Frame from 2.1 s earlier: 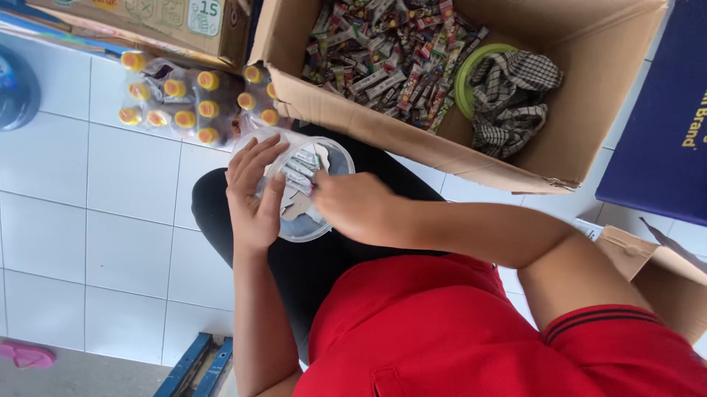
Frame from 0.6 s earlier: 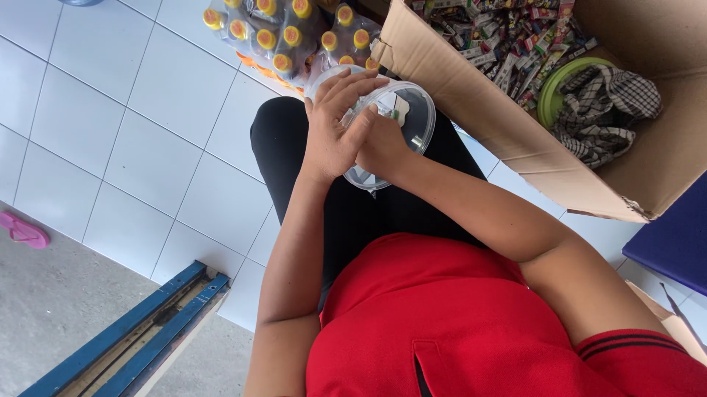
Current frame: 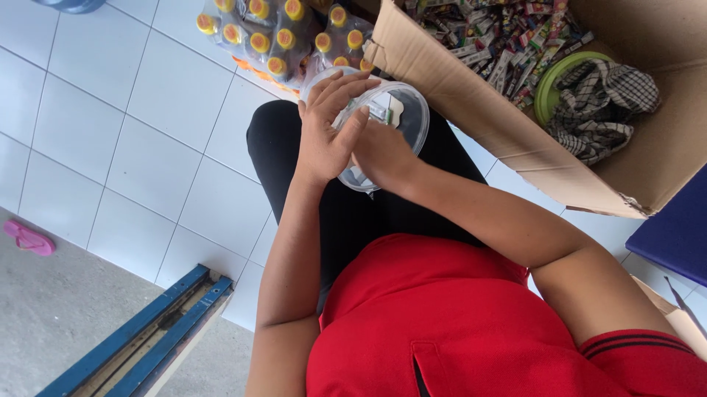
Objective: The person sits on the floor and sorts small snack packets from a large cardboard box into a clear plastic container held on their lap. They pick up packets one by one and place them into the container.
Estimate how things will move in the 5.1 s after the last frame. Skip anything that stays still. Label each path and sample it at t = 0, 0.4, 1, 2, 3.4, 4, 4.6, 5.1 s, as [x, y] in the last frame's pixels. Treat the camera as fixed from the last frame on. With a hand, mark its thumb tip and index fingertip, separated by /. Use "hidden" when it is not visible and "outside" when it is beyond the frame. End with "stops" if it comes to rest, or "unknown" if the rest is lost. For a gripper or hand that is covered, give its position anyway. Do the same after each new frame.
clear round plastic container: [381, 133] [389, 138] [393, 134] [383, 142] [383, 139] [394, 141] stops
left hand: [365, 116]/[372, 83] [371, 120]/[377, 91] [378, 116]/[379, 90] [369, 127]/[376, 95] [369, 126]/[376, 95] [377, 127]/[380, 98] [373, 122]/[379, 92] [374, 124]/[381, 91]
right hand: [348, 148]/[347, 137] [345, 162]/[340, 156] [507, 91]/[523, 85] [560, 126]/[553, 110] [351, 160]/[352, 153] [481, 142]/[486, 152] [560, 42]/[575, 31] [359, 152]/[353, 146]

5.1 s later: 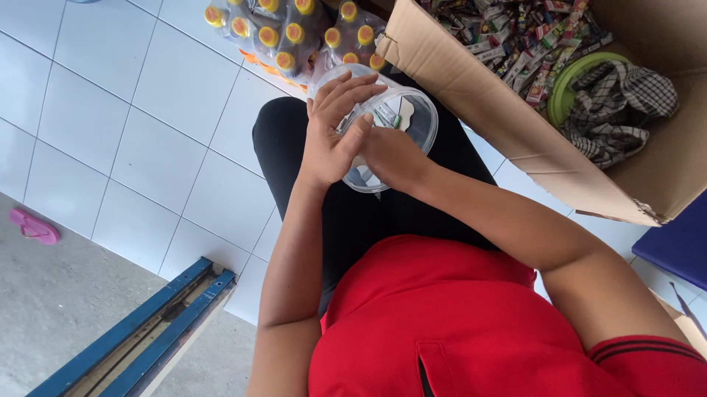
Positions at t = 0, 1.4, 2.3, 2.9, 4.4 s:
clear round plastic container: [388, 136] [392, 140] [393, 133] [381, 136] [406, 137]
red and white snack packet: hidden hidden [583, 50] [361, 154] hidden
right hand: [358, 151]/[352, 144] [405, 195]/[411, 194] [577, 82]/[582, 45] [373, 140]/[371, 137] [568, 26]/outside

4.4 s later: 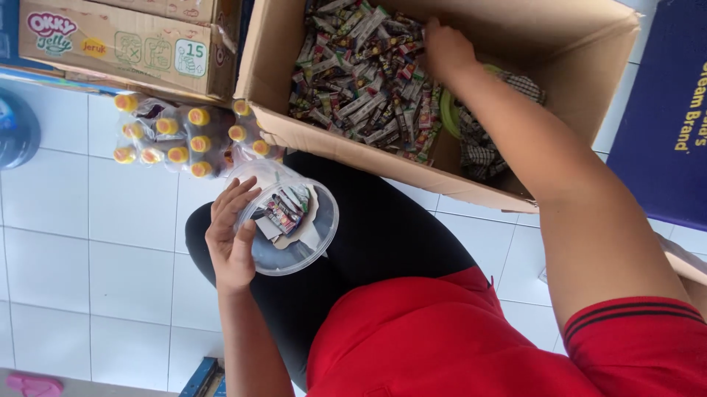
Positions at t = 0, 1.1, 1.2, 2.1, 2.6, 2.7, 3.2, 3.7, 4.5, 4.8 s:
clear round plastic container: [289, 223] [276, 229] [275, 230] [288, 222] [288, 221] [286, 223] [276, 227] [278, 226] [290, 218] [292, 214]
pink snack packet: hidden hidden hidden hidden [381, 150] [342, 237] hidden hidden hidden hidden
right hand: [425, 59]/[436, 23] [264, 233]/[253, 224] [265, 237]/[252, 227] [421, 73]/[400, 65] [376, 142]/[365, 131] [342, 232]/[320, 215] [257, 200]/[241, 182] [262, 211]/[257, 200] [424, 119]/[412, 106] [434, 99]/[430, 86]

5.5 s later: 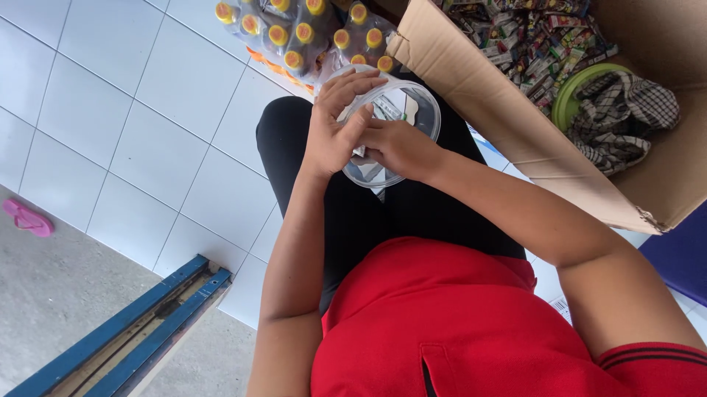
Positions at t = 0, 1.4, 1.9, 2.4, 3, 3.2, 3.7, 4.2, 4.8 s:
green and white snack packet: hidden hidden hidden hidden [566, 107] [410, 153] [391, 145] [374, 138] [377, 131]
right hand: [365, 151]/[350, 139] [355, 151]/[350, 135] [373, 165]/[364, 157] [560, 67]/[567, 40] [571, 114]/[569, 92] [412, 158]/[400, 146] [349, 151]/[344, 144] [429, 184]/[412, 173] [546, 93]/[543, 87]

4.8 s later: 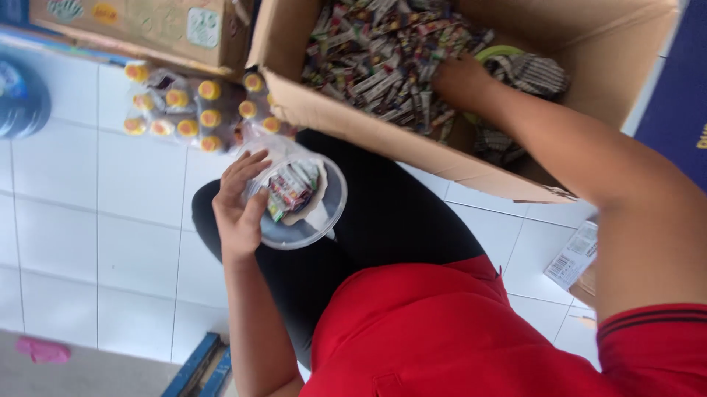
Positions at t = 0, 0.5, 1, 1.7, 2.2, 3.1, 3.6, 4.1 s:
clear round plastic container: [297, 197] [292, 195] [282, 199] [296, 196] [294, 197] [284, 191] [293, 192] [303, 193]
left hand: [266, 196]/[267, 166] [265, 191]/[266, 158] [260, 190]/[258, 160] [267, 190]/[268, 161] [264, 191]/[265, 161] [264, 168]/[261, 144] [272, 178]/[270, 151] [274, 185]/[273, 156]
right hand: [448, 93]/[444, 87] [444, 67]/[445, 45] [297, 180]/[293, 171] [443, 31]/[445, 27] [485, 44]/[486, 35] [281, 172]/[269, 155] [302, 182]/[301, 170] [473, 23]/[470, 6]

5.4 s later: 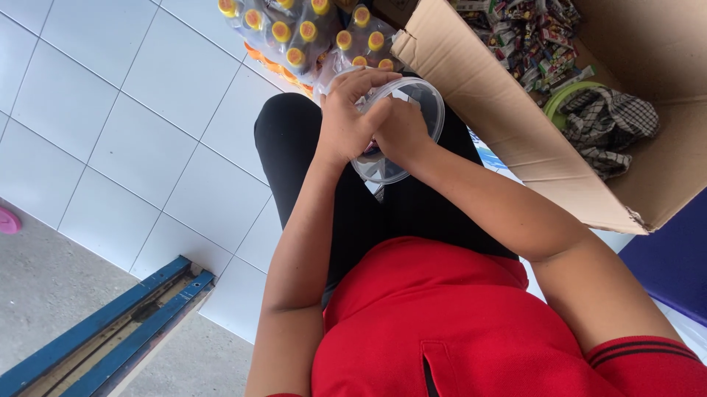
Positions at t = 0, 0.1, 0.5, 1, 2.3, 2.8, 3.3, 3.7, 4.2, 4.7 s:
clear round plastic container: [395, 128] [394, 129] [395, 128] [403, 134] [406, 140] [404, 132] [400, 134] [407, 135] [404, 137] [410, 129]
brown and yellow snack packet: hidden hidden hidden hidden [553, 50] [597, 31] hidden hidden hidden hidden
dark brown and white snack packet: hidden hidden hidden hidden hidden hidden hidden hidden [556, 61] [597, 75]
left hand: [385, 103]/[393, 79] [385, 104]/[393, 80] [386, 104]/[393, 78] [384, 116]/[397, 87] [388, 119]/[399, 94] [387, 108]/[398, 80] [386, 110]/[396, 82] [391, 114]/[401, 87] [384, 112]/[394, 88] [390, 103]/[402, 78]
right hand: [366, 126]/[366, 113] [363, 123]/[361, 108] [394, 119]/[393, 114] [369, 138]/[364, 122] [545, 72]/[557, 40] [591, 53]/[603, 25] [375, 117]/[372, 108] [460, 142]/[467, 144] [549, 72]/[554, 57] [607, 77]/[610, 50]

